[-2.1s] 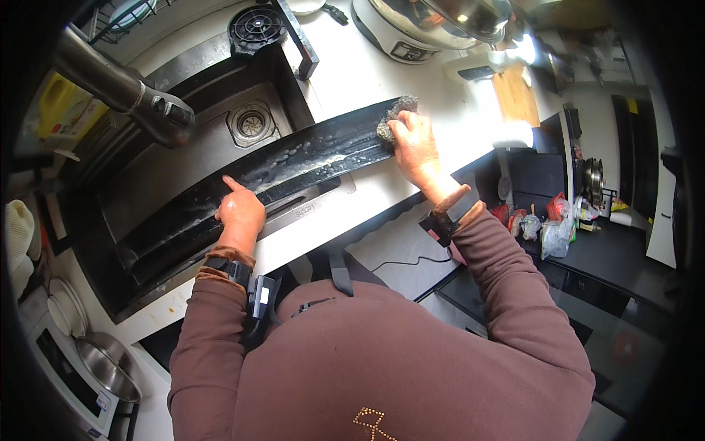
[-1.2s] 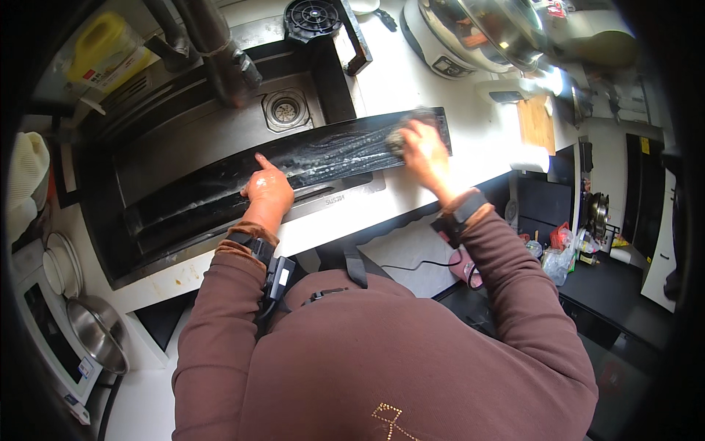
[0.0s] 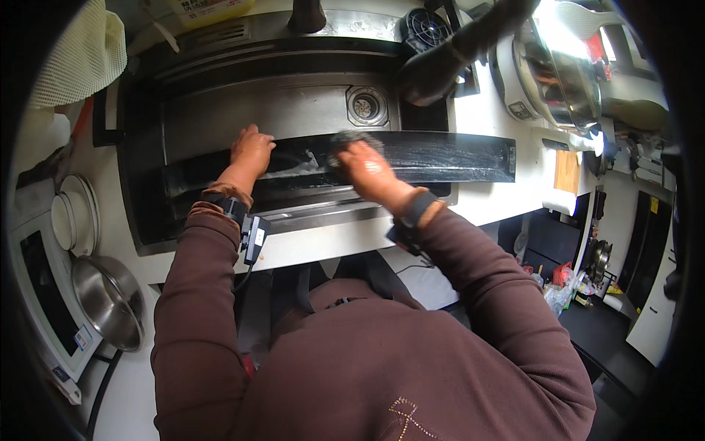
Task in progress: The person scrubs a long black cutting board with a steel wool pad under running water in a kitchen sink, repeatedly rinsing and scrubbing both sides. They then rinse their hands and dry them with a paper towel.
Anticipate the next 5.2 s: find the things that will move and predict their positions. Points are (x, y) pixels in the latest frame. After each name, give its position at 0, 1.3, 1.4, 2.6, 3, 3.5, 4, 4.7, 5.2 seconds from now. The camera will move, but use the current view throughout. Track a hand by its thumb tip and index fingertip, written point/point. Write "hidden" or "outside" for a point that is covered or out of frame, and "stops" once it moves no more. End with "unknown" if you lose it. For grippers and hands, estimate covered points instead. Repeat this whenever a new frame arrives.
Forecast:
long black board-like tray: (336, 161) (353, 167) (354, 168) (394, 145) (387, 154) (371, 149) (369, 154) (364, 136) (351, 144)
steel wool pad: (350, 149) (405, 168) (419, 167) (414, 157) (423, 170) (430, 170) (308, 158) (250, 157) (373, 102)
left hand: (271, 146)/(270, 141) (285, 156)/(278, 158) (285, 156)/(278, 158) (213, 149)/(198, 150) (206, 146)/(208, 154) (200, 163)/(200, 150) (200, 159)/(198, 167) (210, 163)/(211, 170) (214, 178)/(204, 167)
right hand: (353, 169)/(340, 153) (401, 182)/(401, 175) (406, 185)/(404, 177) (418, 181)/(416, 172) (433, 190)/(424, 177) (436, 189)/(427, 173) (313, 191)/(306, 183) (261, 192)/(249, 182) (375, 129)/(375, 108)

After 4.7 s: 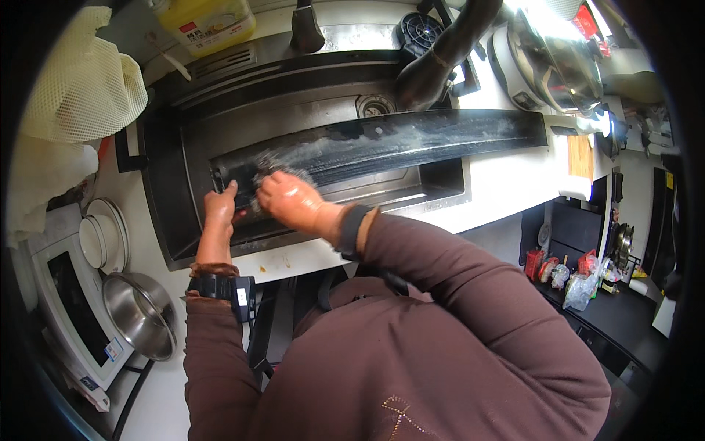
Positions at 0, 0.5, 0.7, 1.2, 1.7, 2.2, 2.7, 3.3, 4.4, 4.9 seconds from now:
long black board-like tray: (377, 143) (365, 152) (365, 154) (369, 158) (379, 145) (343, 180) (358, 147) (355, 147) (375, 130) (339, 149)
steel wool pad: (271, 172) (381, 110) (354, 120) (364, 122) (228, 179) (273, 156) (210, 165) (215, 166) (232, 169) (427, 177)
left hand: (233, 180)/(234, 187) (239, 194)/(228, 185) (238, 190)/(228, 184) (235, 191)/(225, 184) (248, 195)/(236, 188) (251, 195)/(240, 186) (242, 202)/(235, 176) (239, 201)/(231, 170) (244, 186)/(244, 166) (261, 179)/(259, 152)
right hand: (284, 204)/(272, 196) (386, 136)/(383, 116) (352, 134)/(349, 131) (357, 133)/(357, 129) (235, 174)/(228, 171) (274, 159)/(266, 150) (231, 187)/(215, 175) (220, 176)/(219, 162) (248, 172)/(241, 162) (431, 210)/(428, 181)

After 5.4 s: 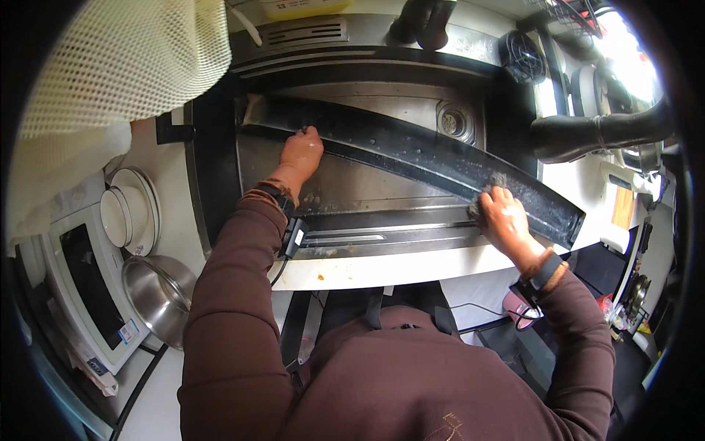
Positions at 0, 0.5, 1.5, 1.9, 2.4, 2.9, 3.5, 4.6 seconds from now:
long black board-like tray: (413, 152) (446, 169) (488, 191) (479, 194) (484, 194) (490, 194) (496, 198) (496, 200)
steel wool pad: (487, 196) (506, 191) (449, 159) (517, 187) (552, 220) (537, 199) (541, 208) (458, 190)
left hand: (310, 142)/(311, 132) (331, 143)/(319, 141) (447, 200)/(443, 142) (433, 198)/(400, 144) (428, 199)/(399, 144) (422, 198)/(397, 143) (413, 198)/(399, 166) (379, 213)/(369, 190)
right hand: (488, 214)/(488, 204) (509, 200)/(506, 191) (466, 174)/(473, 157) (506, 202)/(518, 177) (529, 242)/(544, 214) (528, 216)/(536, 187) (533, 198)/(544, 183) (449, 186)/(465, 183)

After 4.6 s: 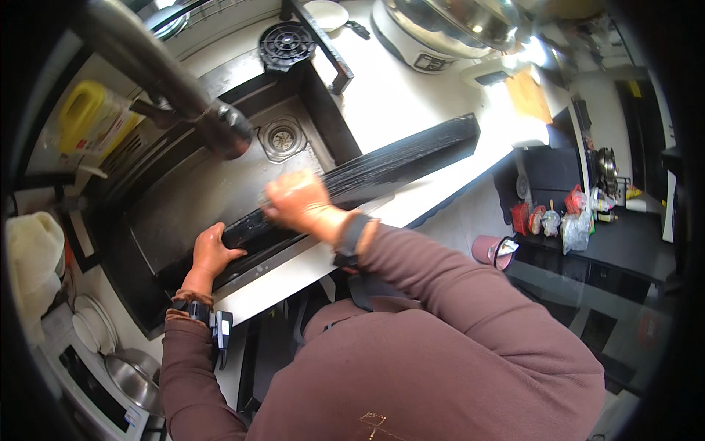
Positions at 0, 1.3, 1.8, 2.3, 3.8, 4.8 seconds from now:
long black board-like tray: (336, 185) (288, 198) (298, 211) (298, 217) (313, 181) (331, 174)
steel wool pad: (275, 203) (312, 173) (257, 190) (219, 214) (189, 196) (195, 207)
left hand: (242, 253)/(222, 239) (198, 250)/(181, 231) (157, 232)/(174, 222) (185, 220)/(209, 226) (177, 208)/(201, 191) (191, 220)/(202, 208)
right hand: (265, 204)/(279, 193) (298, 180)/(325, 160) (237, 192)/(260, 174) (206, 207)/(216, 193) (199, 236)/(186, 218) (215, 241)/(195, 230)

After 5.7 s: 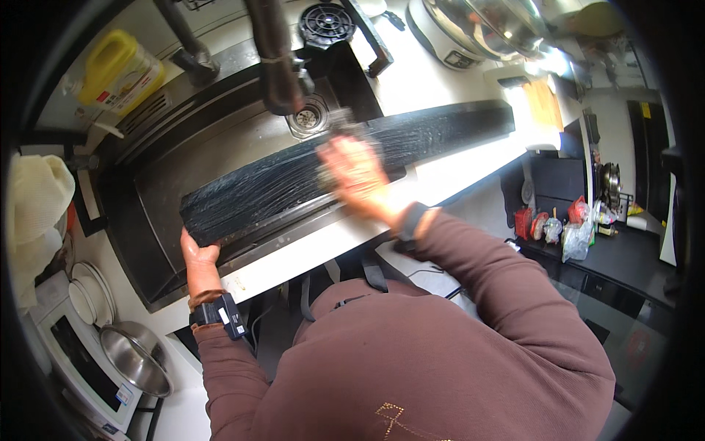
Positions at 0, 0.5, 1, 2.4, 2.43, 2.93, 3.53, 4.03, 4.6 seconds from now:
long black board-like tray: (347, 160) (341, 154) (323, 163) (299, 164) (290, 164) (309, 149) (312, 140) (288, 153) (272, 151)
steel wool pad: (342, 146) (307, 162) (204, 207) (324, 148) (318, 148) (351, 136) (439, 109) (332, 127) (311, 120)
left hand: (188, 217)/(196, 209) (170, 233)/(175, 224) (182, 228)/(190, 215) (204, 197)/(214, 192) (206, 199)/(217, 194) (181, 201)/(189, 201) (174, 203)/(180, 206) (179, 203)/(185, 205) (196, 177)/(203, 175)
right hand: (339, 184)/(325, 149) (309, 201)/(289, 169) (219, 240)/(195, 224) (318, 184)/(307, 146) (318, 185)/(305, 149) (349, 169)/(343, 133) (411, 134)/(420, 102) (327, 163)/(309, 131) (309, 123)/(314, 110)

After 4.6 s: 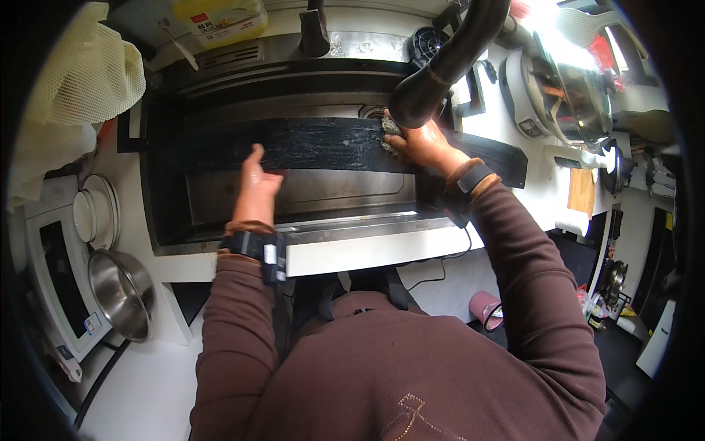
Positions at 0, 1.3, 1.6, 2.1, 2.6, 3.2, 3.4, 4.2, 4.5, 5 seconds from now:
long black board-like tray: (342, 146) (401, 162) (401, 171) (406, 175) (379, 172) (369, 174) (382, 180) (372, 146) (379, 170) (356, 137)
steel wool pad: (391, 132) (452, 149) (441, 149) (503, 176) (402, 169) (398, 166) (299, 141) (405, 145) (365, 161) (386, 147)
left hand: (255, 140)/(261, 141) (311, 138)/(316, 139) (353, 134)/(355, 139) (336, 133)/(333, 136) (335, 143)/(330, 146) (244, 145)/(238, 151) (252, 142)/(244, 146) (234, 132)/(234, 127) (219, 160)/(222, 156) (248, 153)/(249, 165)
right hand: (389, 135)/(396, 124) (447, 174)/(445, 159) (426, 178)/(427, 167) (493, 184)/(496, 177) (406, 174)/(404, 161) (390, 165)/(391, 163) (297, 164)/(294, 148) (382, 156)/(377, 140) (357, 191)/(345, 173) (395, 152)/(387, 132)

